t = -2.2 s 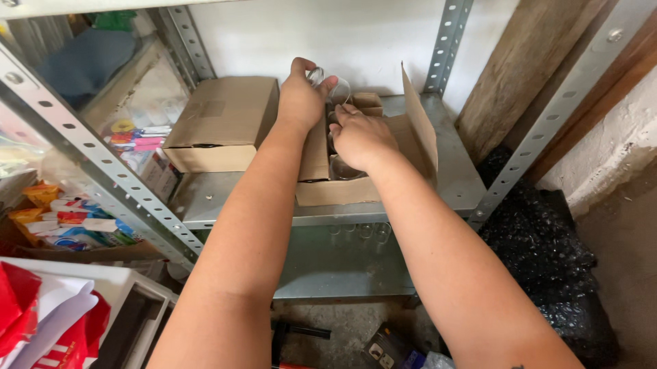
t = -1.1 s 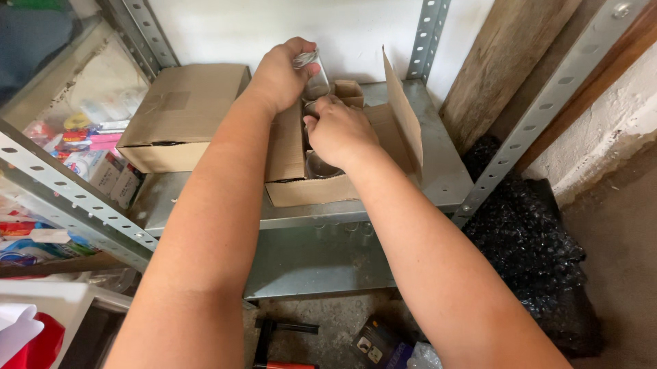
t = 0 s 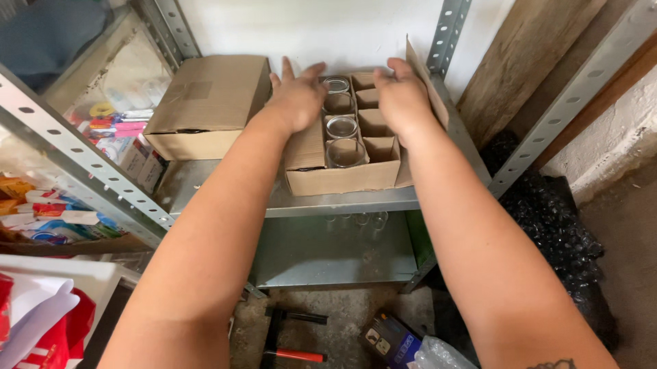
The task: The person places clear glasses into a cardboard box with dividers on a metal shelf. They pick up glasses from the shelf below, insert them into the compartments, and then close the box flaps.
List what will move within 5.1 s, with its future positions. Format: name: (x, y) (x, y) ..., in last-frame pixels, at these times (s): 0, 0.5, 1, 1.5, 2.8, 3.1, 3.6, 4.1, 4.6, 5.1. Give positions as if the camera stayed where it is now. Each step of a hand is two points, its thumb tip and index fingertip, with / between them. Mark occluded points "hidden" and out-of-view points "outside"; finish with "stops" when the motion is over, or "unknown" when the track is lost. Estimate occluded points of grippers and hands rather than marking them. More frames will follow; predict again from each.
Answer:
cardboard box with dividers: (344, 138) (341, 139) (343, 143) (356, 146) stops
clear drinking glass: (334, 223) (334, 223) (334, 223) hidden hidden hidden (316, 251) (315, 297) (329, 92) (321, 102)
clear drinking glass: (347, 221) (347, 221) (347, 221) hidden hidden hidden (371, 250) (367, 317) (415, 126) (405, 124)
left hand: (326, 90)/(323, 70) (339, 106)/(328, 90) (356, 103)/(328, 87) (295, 226)/(283, 185) (322, 234)/(317, 228) (312, 231)/(298, 225) (337, 258)/(316, 251) (329, 312)/(342, 290) (355, 103)/(312, 81) (341, 111)/(306, 98)
right hand: (379, 75)/(386, 68) (378, 77)/(381, 95) (384, 76)/(377, 91) (360, 235)/(354, 230) (360, 234)/(356, 232) (378, 259)/(387, 261) (362, 256)/(375, 243) (376, 348)/(348, 296) (401, 146)/(420, 122) (400, 119)/(419, 105)

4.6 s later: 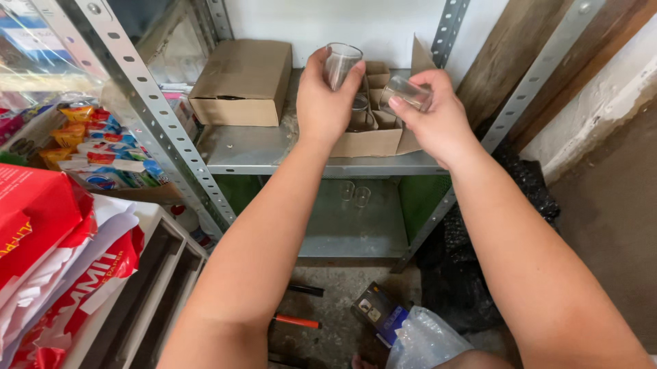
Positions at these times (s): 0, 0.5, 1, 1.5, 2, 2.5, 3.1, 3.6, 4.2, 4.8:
clear drinking glass: (341, 66) (332, 76) (334, 78) (336, 79) (339, 80) (341, 78) (379, 84) (383, 88) (387, 93) (392, 69)
clear drinking glass: (407, 95) (398, 98) (388, 104) (391, 105) (384, 114) hidden hidden (387, 119) stops
left hand: (363, 67)/(330, 54) (350, 77)/(322, 70) (352, 81)/(327, 74) (355, 84)/(329, 74) (358, 86)/(331, 73) (361, 84)/(321, 73) (396, 101)/(385, 74) (405, 90)/(393, 95) (397, 113)/(392, 91) (380, 46)/(394, 41)
right hand: (395, 106)/(410, 90) (396, 90)/(411, 81) (385, 91)/(382, 85) (390, 94)/(383, 86) (374, 123)/(376, 111) (360, 120)/(375, 103) (369, 126)/(399, 94) (364, 127)/(411, 88) (362, 133)/(408, 96) (407, 93)/(416, 70)

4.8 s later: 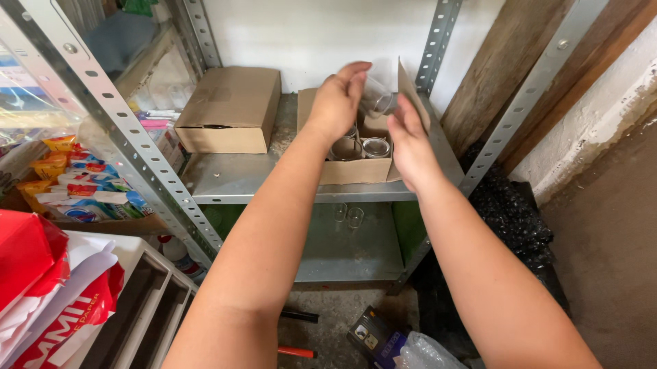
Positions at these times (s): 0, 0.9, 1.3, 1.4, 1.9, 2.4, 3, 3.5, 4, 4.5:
clear drinking glass: (376, 96) (382, 111) (378, 125) (376, 127) (370, 128) stops
left hand: (363, 75)/(377, 69) (371, 108)/(372, 98) (369, 127)/(374, 121) (367, 133)/(371, 130) (368, 135)/(359, 117) (330, 117)/(322, 103) (331, 120)/(325, 104) (331, 120)/(325, 104) (331, 121)/(323, 105) (339, 189)/(342, 178)
right hand: (391, 120)/(400, 97) (365, 117)/(387, 99) (355, 139)/(370, 121) (365, 140)/(375, 121) (383, 104)/(383, 123) (394, 117)/(388, 111) (388, 103)/(371, 114) (378, 102)/(360, 124) (379, 105)/(363, 118) (394, 139)/(393, 115)

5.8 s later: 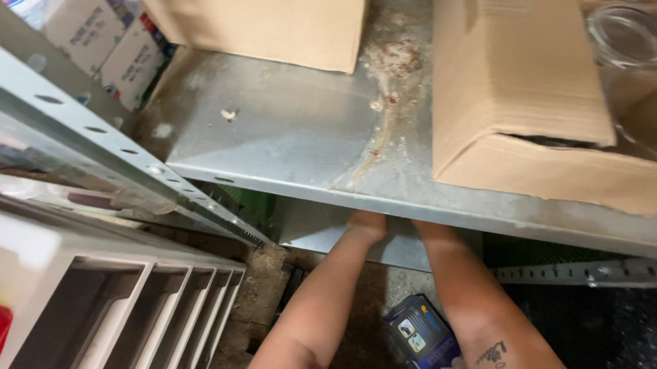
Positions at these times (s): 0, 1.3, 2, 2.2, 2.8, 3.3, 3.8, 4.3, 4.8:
clear drinking glass: hidden (517, 106) outside outside outside outside outside outside outside
right hand: (390, 203)/(400, 183) outside outside outside outside outside unknown

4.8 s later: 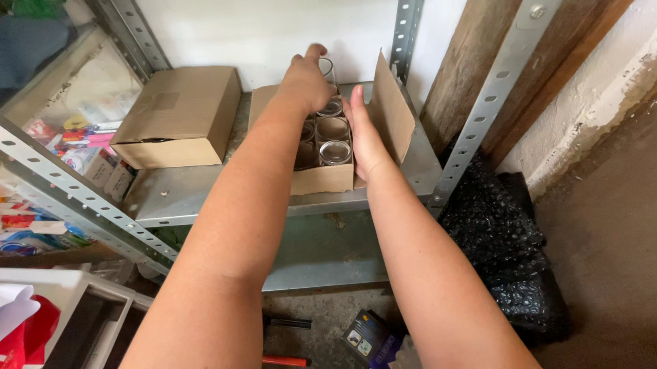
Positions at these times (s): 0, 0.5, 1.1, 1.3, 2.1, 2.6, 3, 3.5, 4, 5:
cardboard box with dividers: (310, 141) (310, 141) (310, 141) (310, 141) (313, 136) (308, 135) (314, 135) (310, 134) (311, 134) (178, 80)
clear drinking glass: (325, 74) (324, 82) (322, 94) (322, 94) hidden hidden hidden hidden hidden hidden
left hand: (332, 95)/(327, 56) (344, 97)/(331, 79) (305, 132)/(291, 117) (308, 138)/(292, 117) (286, 133)/(284, 116) (300, 141)/(274, 114) (298, 140)/(290, 122) (296, 142)/(290, 128) (308, 198)/(285, 134) (149, 138)/(142, 66)
right hand: (362, 92)/(336, 104) (363, 93)/(337, 102) (362, 93)/(344, 102) (332, 75)/(340, 55) (293, 138)/(312, 141) (298, 178)/(304, 156) (343, 149)/(354, 125) (338, 155)/(349, 121) (324, 201)/(338, 126) (181, 133)/(198, 73)

